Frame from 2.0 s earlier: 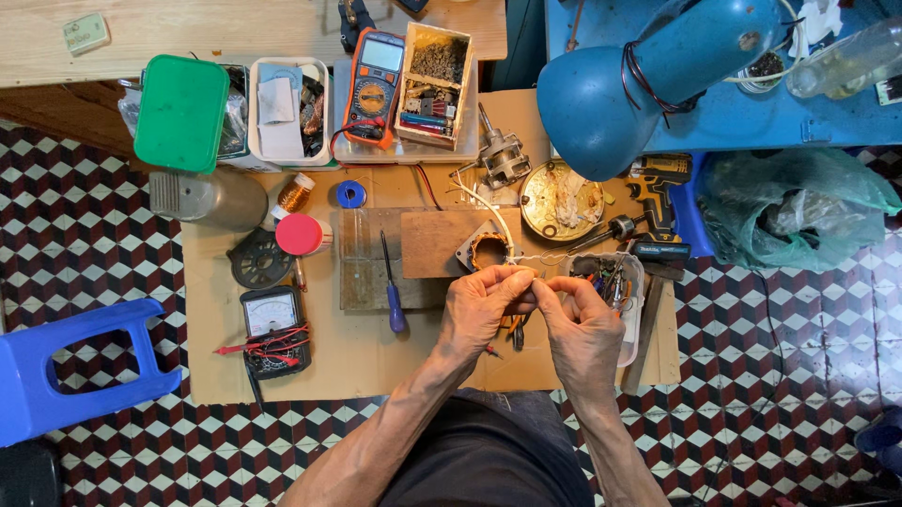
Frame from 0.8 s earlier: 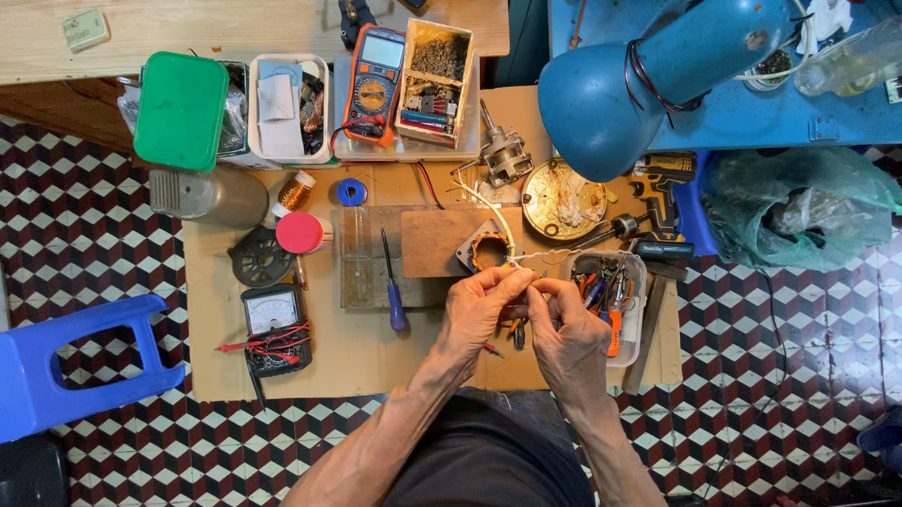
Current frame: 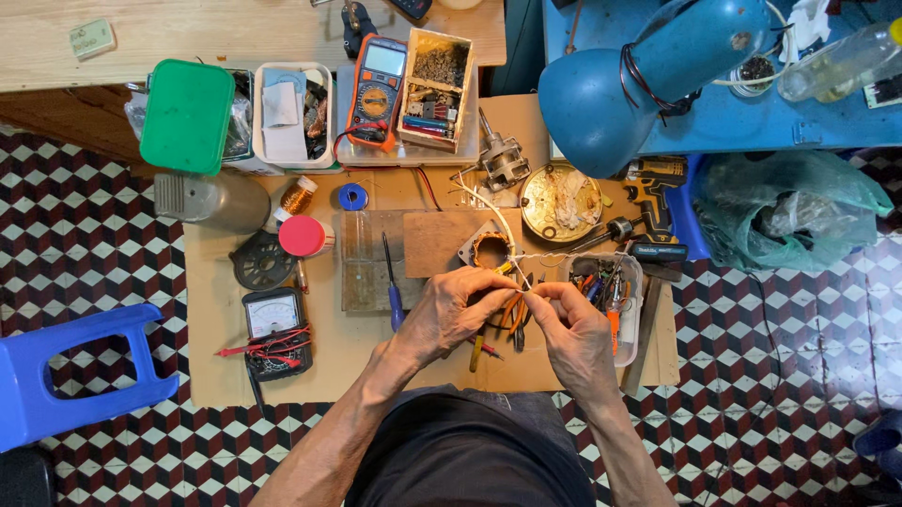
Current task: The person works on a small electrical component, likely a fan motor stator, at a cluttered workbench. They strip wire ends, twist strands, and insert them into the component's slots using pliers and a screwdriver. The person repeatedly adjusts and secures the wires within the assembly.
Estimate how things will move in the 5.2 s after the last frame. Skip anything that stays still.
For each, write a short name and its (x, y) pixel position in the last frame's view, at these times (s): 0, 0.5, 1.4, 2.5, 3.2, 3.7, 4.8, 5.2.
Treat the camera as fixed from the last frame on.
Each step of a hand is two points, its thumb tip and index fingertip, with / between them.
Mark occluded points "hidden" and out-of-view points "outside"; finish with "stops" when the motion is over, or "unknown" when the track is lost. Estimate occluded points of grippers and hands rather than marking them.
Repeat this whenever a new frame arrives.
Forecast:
fan motor stator with white leads: (489, 251) (489, 251) (491, 247) (525, 165) stops
thin white lacing string: (523, 279) (521, 284) (580, 282) (578, 250) (563, 229) (575, 222) (594, 189) (597, 189)
left hand: (508, 296)/(513, 286) (502, 301)/(502, 292) (558, 264)/(549, 267) (572, 247)/(560, 255) (581, 253)/(570, 238) (576, 238)/(566, 238) (625, 204)/(643, 201) (631, 204)/(650, 203)
right hand: (531, 300)/(530, 298) (526, 308)/(528, 305) (613, 290)/(608, 287) (608, 256)/(603, 266) (591, 233)/(594, 249) (602, 226)/(592, 233) (656, 193)/(637, 199) (652, 199)/(634, 204)

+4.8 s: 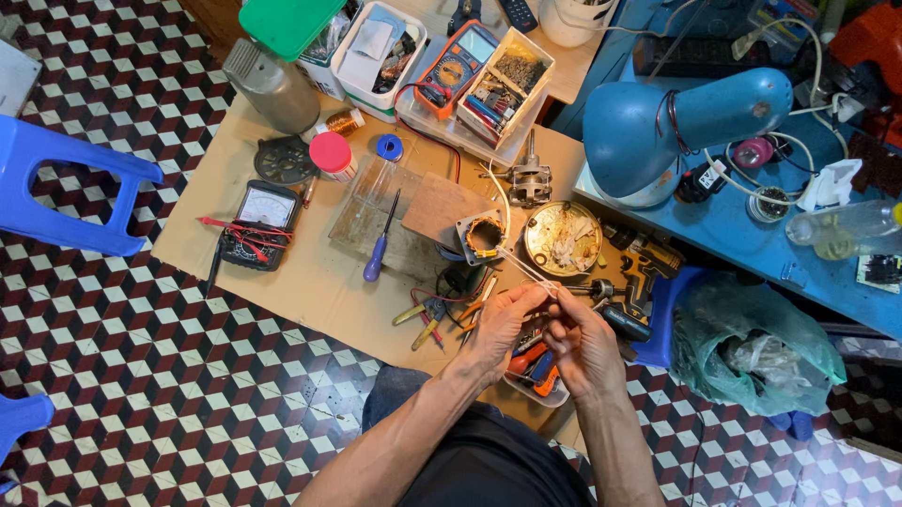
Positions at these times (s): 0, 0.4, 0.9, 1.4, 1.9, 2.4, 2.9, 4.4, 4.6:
left hand: (541, 289)/(555, 294) (538, 288)/(553, 295) (531, 300)/(544, 293) (531, 301)/(538, 289) (525, 297)/(533, 289) (521, 303)/(528, 301) (530, 314)/(532, 304) (517, 276)/(521, 277) (518, 274)/(522, 274)
right hand: (567, 293)/(556, 292) (559, 294)/(549, 293) (551, 299)/(560, 294) (541, 299)/(546, 294) (547, 303)/(539, 305) (560, 303)/(552, 306) (544, 283)/(534, 302) (565, 277)/(554, 281) (576, 287)/(575, 275)

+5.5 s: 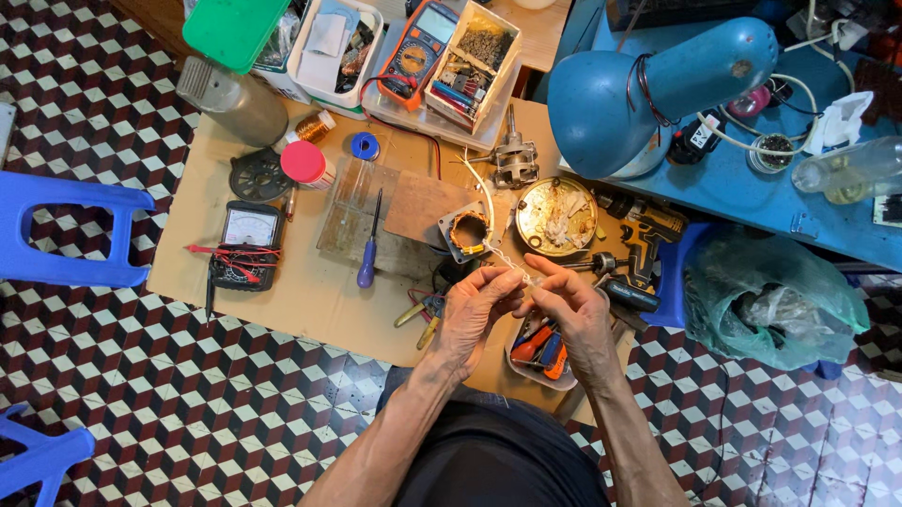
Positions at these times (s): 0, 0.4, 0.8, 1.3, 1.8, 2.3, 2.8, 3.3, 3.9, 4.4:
left hand: (509, 276)/(513, 276) (502, 276)/(501, 272) (500, 270)/(500, 268) (498, 265)/(500, 266) (495, 263)/(495, 266) (490, 260)/(491, 262) (491, 260)/(495, 264) (497, 279)/(489, 263) (527, 291)/(526, 278) (527, 288)/(521, 290)
right hand: (539, 289)/(528, 280) (539, 288)/(535, 291) (540, 291)/(536, 291) (543, 290)/(536, 296) (538, 294)/(533, 298) (535, 295)/(533, 290) (535, 298)/(531, 293) (543, 287)/(534, 287) (548, 286)/(541, 285) (549, 279)/(542, 282)

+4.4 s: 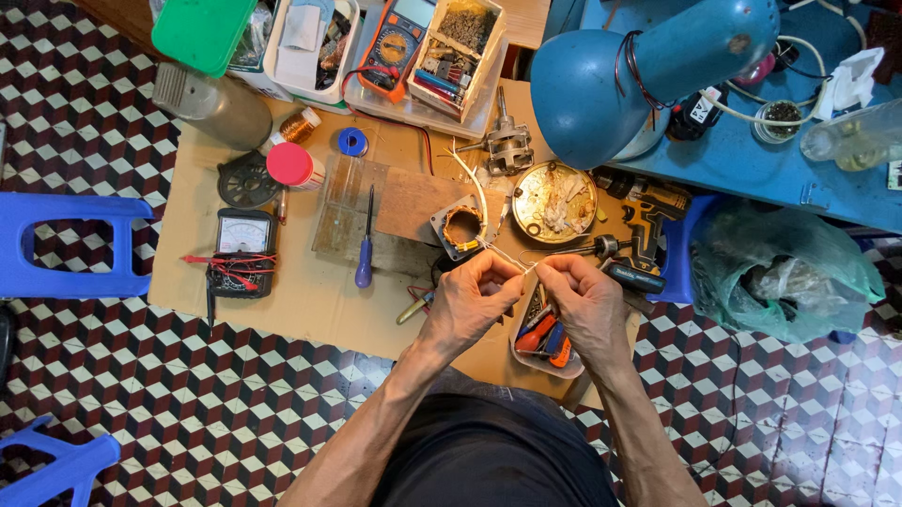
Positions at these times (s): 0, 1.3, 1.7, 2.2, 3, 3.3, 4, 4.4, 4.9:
left hand: (522, 279)/(515, 281) (522, 279)/(523, 277) (521, 280)/(524, 278) (525, 283)/(519, 277) (521, 288)/(515, 282) (522, 285)/(515, 279) (501, 292)/(494, 254) (471, 252)/(462, 238) (474, 249)/(463, 239)
right hand: (544, 268)/(537, 270) (548, 277)/(539, 273) (550, 276)/(546, 268) (541, 283)/(537, 262) (539, 279)/(535, 276) (542, 278)/(537, 275) (569, 293)/(569, 293) (568, 287)/(566, 287) (568, 281)/(566, 280)

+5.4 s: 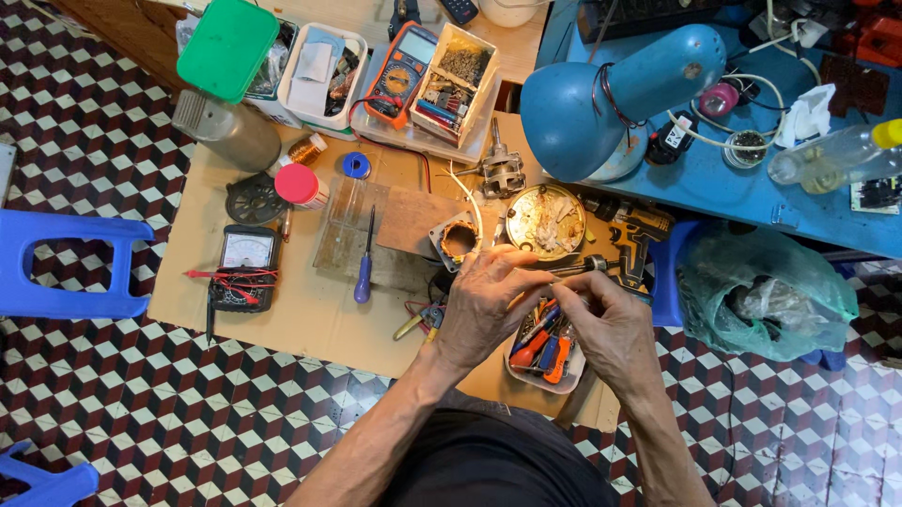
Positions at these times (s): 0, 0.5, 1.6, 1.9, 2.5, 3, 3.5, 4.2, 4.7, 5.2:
thin white lacing string: (554, 277) (552, 274) (495, 269) (494, 269) (496, 265) (498, 266) (496, 267) (495, 269) (505, 272) (493, 262)
left hand: (545, 294)/(546, 274) (498, 271)/(503, 261) (487, 271)/(487, 251) (490, 278)/(493, 263) (473, 265)/(469, 244) (474, 267)/(465, 259) (473, 266)/(465, 260) (477, 268)/(469, 258) (478, 267)/(468, 258) (477, 271)/(473, 250)
right hand: (560, 292)/(559, 292) (617, 290)/(615, 293) (497, 269)/(501, 268) (499, 275)/(505, 277) (514, 272)/(514, 279) (516, 270)/(517, 277) (515, 270)/(516, 276) (507, 271)/(510, 277) (528, 285)/(527, 294) (502, 275)/(510, 260)

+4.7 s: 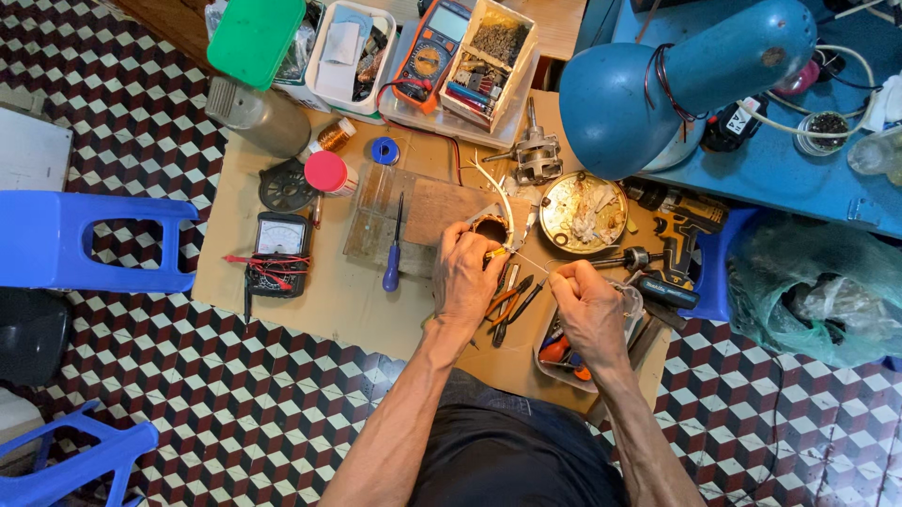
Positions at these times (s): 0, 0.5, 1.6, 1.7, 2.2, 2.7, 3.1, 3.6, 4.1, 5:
thin white lacing string: (533, 263) (520, 252) (513, 255) (513, 257) (516, 251) (518, 253) (519, 252) (520, 254) (529, 252) (526, 247)
left hand: (504, 258)/(494, 248) (502, 263)/(499, 242) (504, 260)/(498, 250) (505, 260)/(498, 250) (506, 260)/(498, 246) (509, 259)/(502, 243) (511, 257)/(505, 243) (510, 255)/(506, 243) (513, 255)/(507, 240) (512, 270)/(515, 254)
right hand: (556, 278)/(555, 287) (529, 267)/(538, 249) (521, 259)/(521, 263) (517, 263)/(517, 267) (525, 251)/(527, 257) (523, 250)/(527, 255) (536, 262)/(521, 259) (539, 257)/(525, 263) (539, 264)/(531, 257) (539, 241)/(540, 251)

